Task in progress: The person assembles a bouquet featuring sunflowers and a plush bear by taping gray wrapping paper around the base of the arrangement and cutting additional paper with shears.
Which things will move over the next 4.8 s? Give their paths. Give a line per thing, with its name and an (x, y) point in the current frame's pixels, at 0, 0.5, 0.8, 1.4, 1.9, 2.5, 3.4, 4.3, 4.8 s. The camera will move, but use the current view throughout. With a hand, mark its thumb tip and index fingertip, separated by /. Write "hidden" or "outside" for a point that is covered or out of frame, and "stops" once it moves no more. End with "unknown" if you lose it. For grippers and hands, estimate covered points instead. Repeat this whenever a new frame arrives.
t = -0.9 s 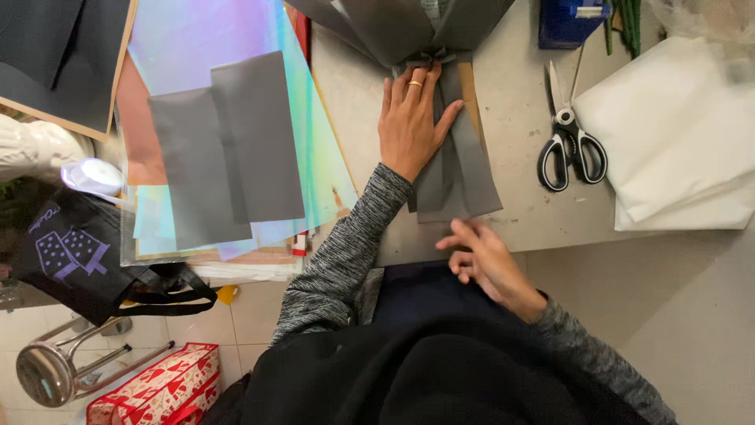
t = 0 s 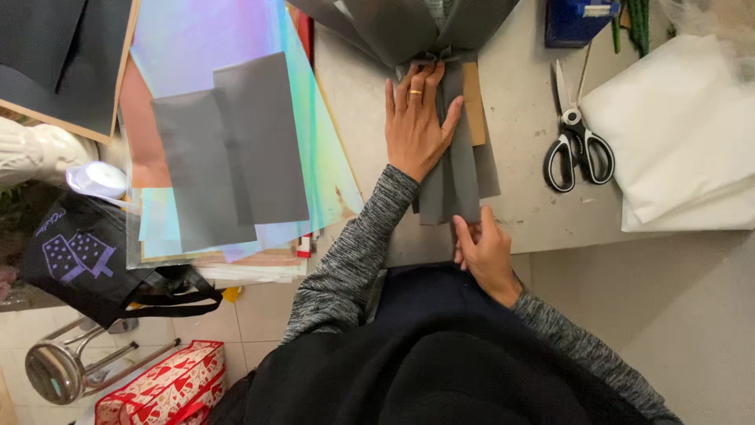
right hand: (455, 226)/(470, 236) (464, 172)/(475, 179) (445, 162)/(475, 179) (453, 219)/(482, 202) (464, 228)/(483, 215) (454, 208)/(496, 215) (436, 171)/(487, 171) (463, 223)/(477, 243) (459, 71)/(460, 63)

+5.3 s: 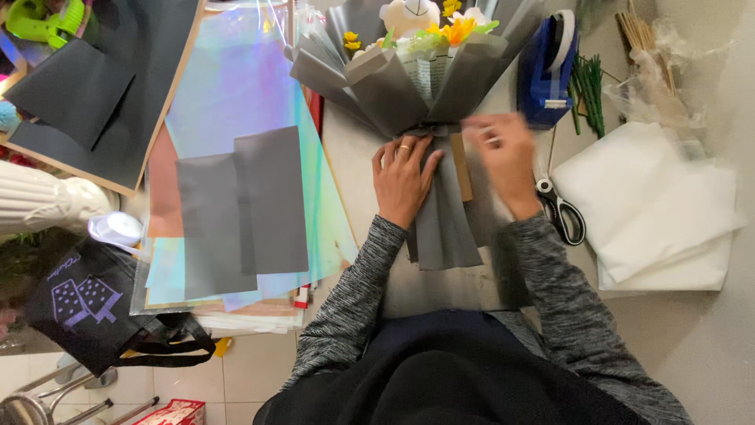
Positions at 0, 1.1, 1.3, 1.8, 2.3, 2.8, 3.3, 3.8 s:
strip of clear tape: hidden (562, 132) (515, 142) (452, 123) (443, 125) hidden hidden hidden
right hand: (469, 133)/(475, 124) (550, 138)/(558, 139) (514, 147)/(512, 136) (456, 133)/(460, 117) (449, 132)/(458, 118) (447, 131)/(460, 116) (450, 151)/(455, 138) (457, 150)/(461, 127)

